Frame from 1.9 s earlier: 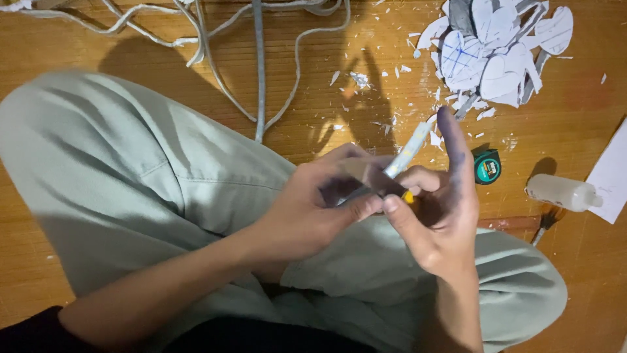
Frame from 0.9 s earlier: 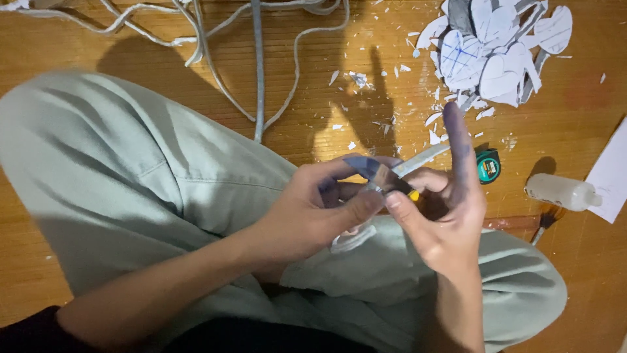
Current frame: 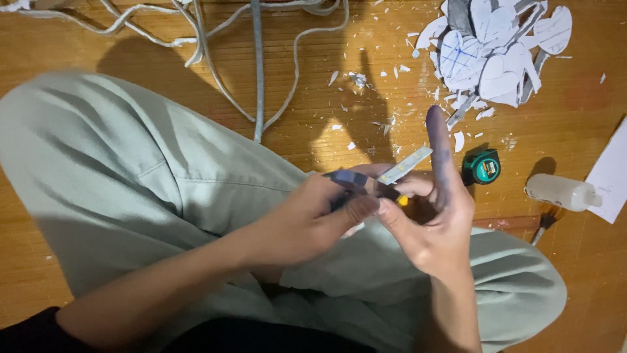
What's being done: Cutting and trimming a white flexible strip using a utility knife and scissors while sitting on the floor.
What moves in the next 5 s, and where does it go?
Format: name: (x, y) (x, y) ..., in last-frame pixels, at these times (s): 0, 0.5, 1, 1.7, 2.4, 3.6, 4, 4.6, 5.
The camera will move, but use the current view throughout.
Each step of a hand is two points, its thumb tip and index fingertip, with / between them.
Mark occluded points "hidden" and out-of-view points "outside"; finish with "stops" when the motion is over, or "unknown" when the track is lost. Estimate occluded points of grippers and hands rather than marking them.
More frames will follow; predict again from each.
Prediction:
utility knife with yellow slider: (393, 195) (391, 194) (390, 191) (408, 186) (396, 193) (396, 199) (397, 195) (395, 198) (394, 199)
white flexible strip: (384, 179) (384, 178) (383, 176) (365, 181) (391, 174) (394, 182) (392, 180) (389, 180) (386, 181)
left hand: (375, 206)/(392, 201) (373, 203)/(399, 182) (369, 195)/(365, 219) (346, 162)/(381, 193) (376, 204)/(388, 201) (373, 200)/(361, 234) (369, 203)/(361, 234) (372, 200)/(356, 231) (369, 208)/(360, 229)
right hand: (375, 203)/(441, 115) (372, 205)/(429, 115) (368, 194)/(425, 119) (387, 185)/(425, 127) (384, 205)/(435, 139) (383, 208)/(443, 168) (377, 209)/(427, 137) (374, 202)/(409, 136) (375, 209)/(411, 125)

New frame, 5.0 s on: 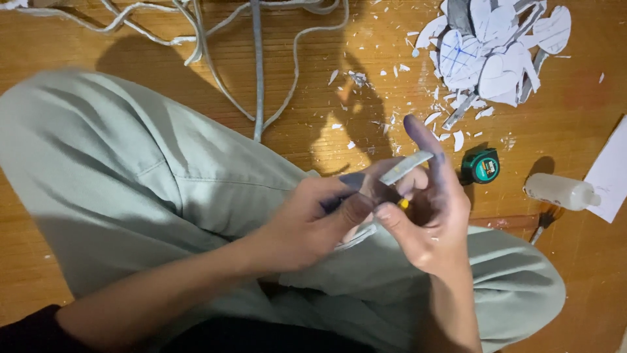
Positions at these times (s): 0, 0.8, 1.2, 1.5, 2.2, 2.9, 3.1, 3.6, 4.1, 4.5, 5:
left hand: (369, 207)/(360, 228) (368, 205)/(355, 230) (371, 205)/(353, 231) (368, 199)/(358, 228) (367, 196)/(366, 218) (369, 197)/(381, 200) (370, 198)/(384, 204) (365, 194)/(376, 200) (366, 193)/(382, 201) (361, 197)/(388, 199) (362, 191)/(365, 203)
right hand: (375, 208)/(412, 123) (375, 204)/(416, 118) (375, 200)/(420, 126) (381, 202)/(417, 121) (375, 194)/(420, 124) (377, 195)/(415, 123) (376, 195)/(416, 126) (378, 195)/(410, 122) (377, 195)/(408, 127) (376, 197)/(416, 113) (372, 191)/(415, 119)

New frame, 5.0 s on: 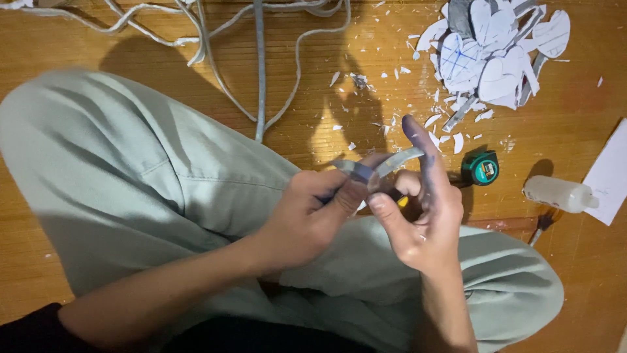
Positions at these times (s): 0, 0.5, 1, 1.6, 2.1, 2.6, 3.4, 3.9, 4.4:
white flexible strip: (378, 174) (374, 171) (375, 164) (383, 167) (385, 166) (373, 163) (374, 161) (380, 162) (382, 170)
left hand: (362, 193)/(364, 205) (360, 190)/(380, 174) (359, 182)/(380, 155) (367, 184)/(391, 165) (363, 189)/(384, 180) (360, 183)/(378, 156) (363, 178)/(378, 186) (368, 188)/(373, 202) (368, 195)/(386, 181)
right hand: (372, 193)/(413, 122) (368, 190)/(408, 123) (371, 186)/(437, 114) (378, 189)/(424, 127) (379, 192)/(421, 126) (370, 184)/(411, 126) (368, 187)/(397, 136) (377, 188)/(410, 122) (378, 195)/(406, 128)

